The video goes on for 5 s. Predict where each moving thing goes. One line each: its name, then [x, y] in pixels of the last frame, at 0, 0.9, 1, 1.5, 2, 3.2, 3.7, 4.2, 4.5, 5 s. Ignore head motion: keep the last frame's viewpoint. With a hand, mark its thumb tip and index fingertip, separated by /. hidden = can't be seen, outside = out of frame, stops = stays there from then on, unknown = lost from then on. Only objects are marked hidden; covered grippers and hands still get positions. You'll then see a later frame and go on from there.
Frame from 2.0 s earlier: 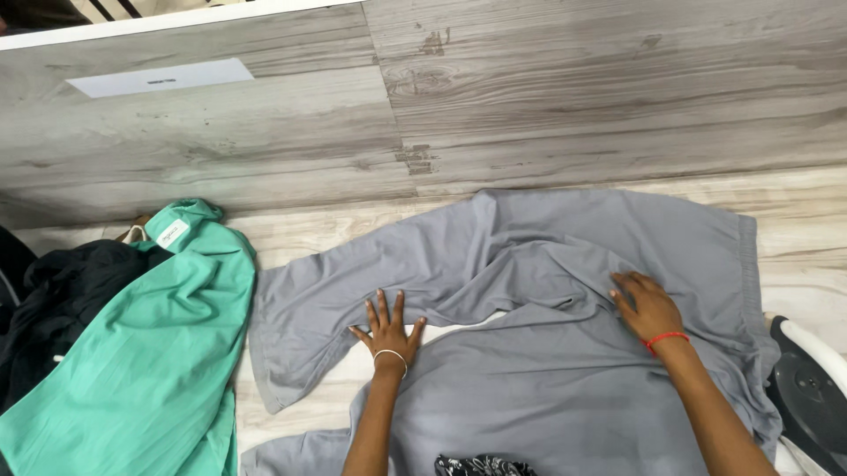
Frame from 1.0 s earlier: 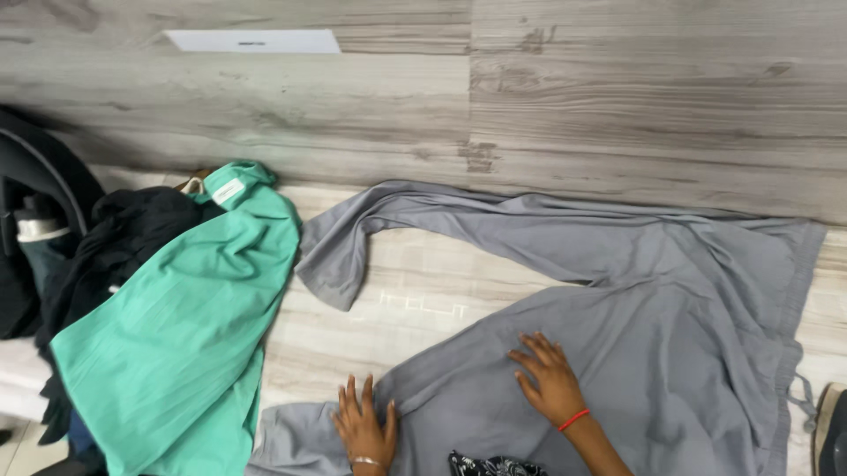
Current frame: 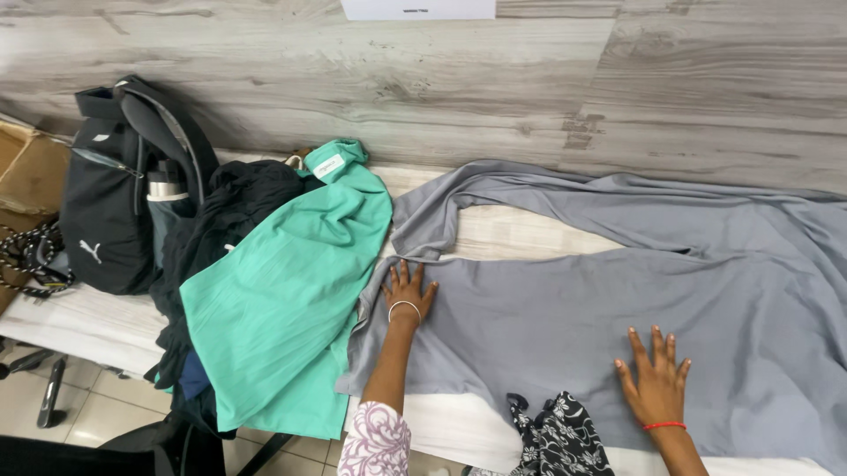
gray drawstring pants: [635, 297] [682, 306] [655, 297] [697, 291] [698, 301] [716, 324] stops
black and white clothes iron: outside outside outside outside outside outside [807, 418] outside [834, 428] outside
left hand: [436, 284]/[419, 261] [524, 342]/[513, 312] [539, 338]/[525, 312] outside outside [710, 414]/[691, 372] [692, 406]/[675, 364] [696, 409]/[674, 365] [694, 416]/[669, 371] [694, 420]/[663, 375]
right hand: [616, 363]/[632, 330] outside outside outside outside outside [838, 415]/outside outside outside outside

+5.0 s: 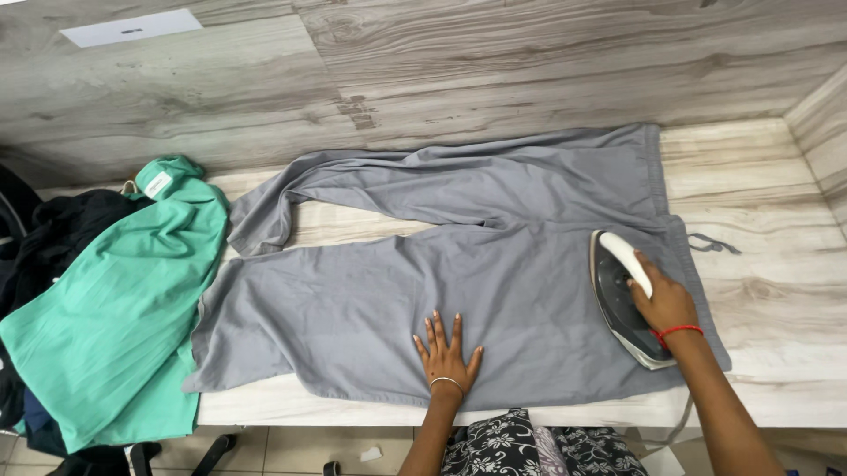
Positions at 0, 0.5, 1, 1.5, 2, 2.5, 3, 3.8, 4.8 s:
gray drawstring pants: [457, 262] [457, 262] [457, 262] [457, 262] [461, 249] [464, 244] [466, 228] stops
black and white clothes iron: [627, 295] [589, 291] [560, 326] [540, 290] [533, 281] [530, 289] [513, 272] [514, 241] [577, 268]
left hand: [480, 346]/[456, 313] [480, 348]/[457, 315] [479, 345]/[453, 314] [457, 336]/[437, 310] [463, 213]/[456, 222] [481, 192]/[469, 160] [487, 191]/[509, 147] [465, 269]/[474, 252] [461, 332]/[446, 296]
right hand: [630, 283]/[639, 251] [592, 283]/[599, 256] [566, 335]/[540, 309] [536, 280]/[542, 251] [533, 272]/[549, 248] [524, 293]/[524, 262] [515, 279]/[510, 248] [513, 233]/[529, 210] [575, 257]/[582, 230]

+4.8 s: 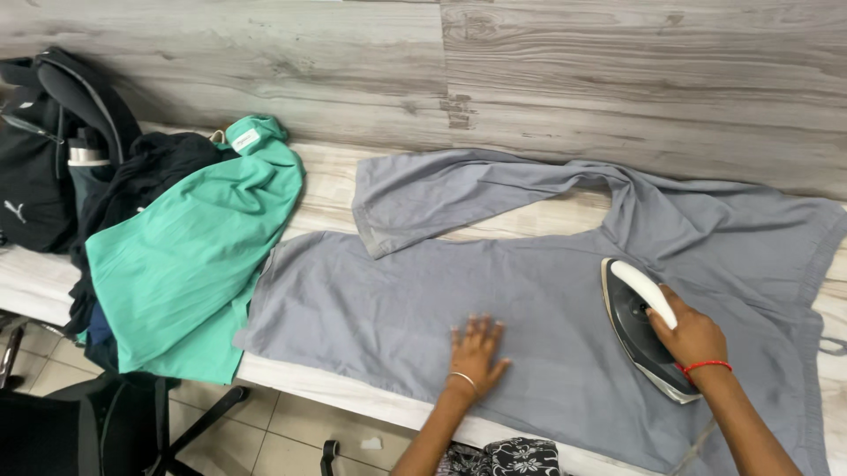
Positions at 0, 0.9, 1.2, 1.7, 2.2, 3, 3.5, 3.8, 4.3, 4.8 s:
black and white clothes iron: [647, 324] [572, 326] [554, 354] [522, 317] [493, 333] [475, 319] [475, 292] [448, 328] [441, 278] [387, 336]
left hand: [509, 362]/[498, 322] [432, 345]/[410, 309] [435, 346]/[414, 310] [433, 345]/[412, 308] [427, 333]/[415, 303] [406, 336]/[390, 313] [413, 342]/[398, 317] [359, 328]/[350, 309] [325, 339]/[306, 314] [319, 339]/[307, 316]
right hand: [649, 313]/[661, 285] [552, 316]/[569, 307] [541, 371]/[544, 347] [505, 304]/[523, 294] [476, 345]/[485, 323] [460, 332]/[461, 307] [448, 278]/[469, 269] [436, 342]/[442, 320] [423, 255]/[445, 253] [368, 348]/[380, 328]

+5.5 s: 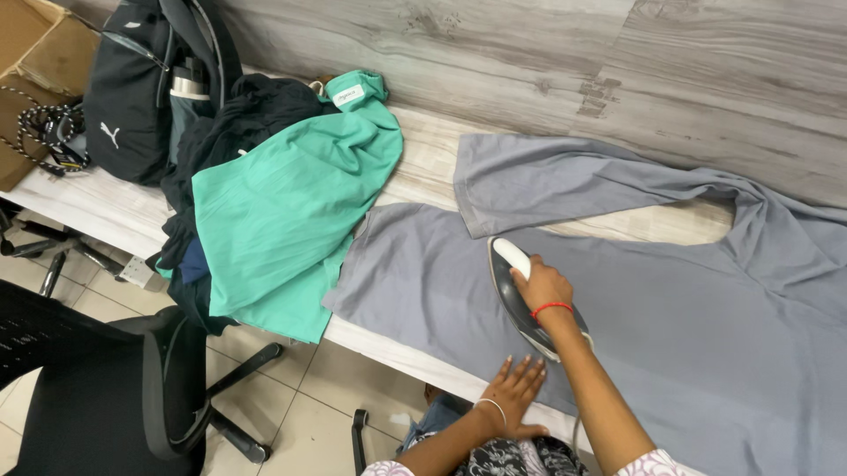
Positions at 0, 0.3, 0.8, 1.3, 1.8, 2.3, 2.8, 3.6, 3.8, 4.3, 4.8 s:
black and white clothes iron: [529, 294] [556, 301] [485, 329] [462, 268] [436, 273] [411, 256] [399, 244] [392, 294] [387, 303] [384, 301] [525, 355]
left hand: [548, 436]/[542, 373] [570, 439]/[572, 392] [376, 325]/[375, 305] [357, 303]/[358, 285] [374, 249]/[377, 223] [366, 244]/[372, 222] [360, 245]/[372, 224] [361, 248]/[380, 234] [365, 250]/[380, 233] [342, 264]/[350, 250] [362, 287]/[357, 263]
right hand: [513, 274]/[534, 271] [545, 278]/[566, 280] [480, 349]/[485, 326] [452, 255]/[471, 254] [426, 269]/[445, 262] [401, 260]/[419, 253] [392, 232]/[412, 228] [379, 306]/[396, 291] [370, 313]/[387, 299] [365, 301]/[388, 294] [510, 340]/[529, 335]

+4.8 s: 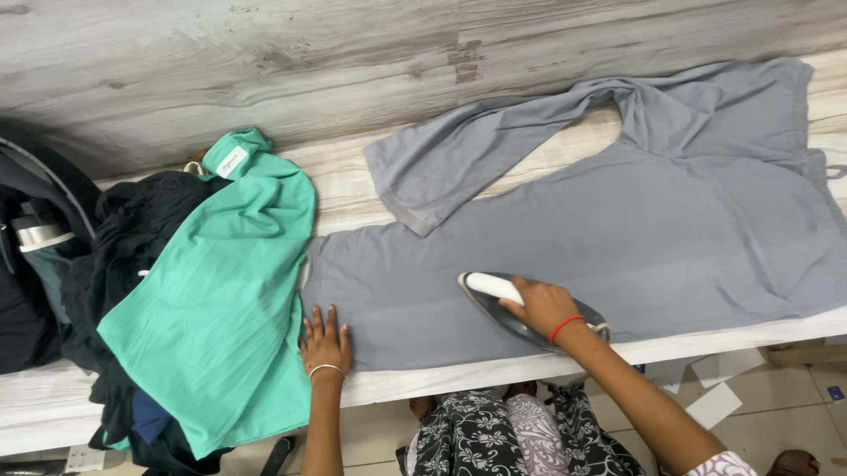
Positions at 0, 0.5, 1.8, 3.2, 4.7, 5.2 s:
gray drawstring pants: [582, 198] [582, 198] [582, 198] [616, 197] [584, 252] [581, 249]
black and white clothes iron: [523, 308] [629, 292] [719, 266] outside stops
left hand: [345, 325]/[329, 305] [506, 303]/[486, 276] [534, 297]/[512, 270] [671, 255]/[646, 223] [543, 316]/[518, 281] [584, 357]/[588, 351]
right hand: [503, 301]/[516, 287] [611, 269]/[631, 267] [691, 261]/[704, 252] [678, 166]/[674, 130] [744, 373]/[714, 319] [747, 318]/[736, 301]

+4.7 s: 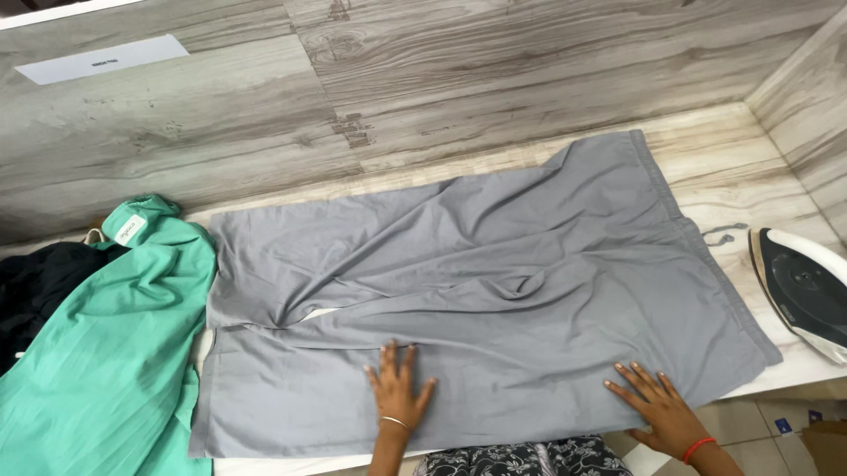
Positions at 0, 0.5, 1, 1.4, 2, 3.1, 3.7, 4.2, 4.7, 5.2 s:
gray drawstring pants: [476, 311] [473, 310] [460, 286] [523, 297] [485, 271] [554, 284] [528, 282] [515, 270] [511, 267] [489, 298]
left hand: [433, 379]/[409, 344] [469, 421]/[475, 414] [342, 360]/[345, 358] [351, 351]/[360, 347] [418, 186]/[414, 176] [560, 288]/[549, 267] [390, 352]/[376, 315] [300, 241]/[292, 209] [362, 336]/[324, 307] [341, 390]/[298, 371]
right hand: [627, 433]/[600, 377] [625, 379]/[617, 360] [648, 393]/[639, 364] outside [708, 253]/[712, 269] [603, 262]/[607, 238] [561, 277]/[566, 253] [500, 307]/[503, 283] [505, 300]/[503, 274] [421, 347]/[418, 316]

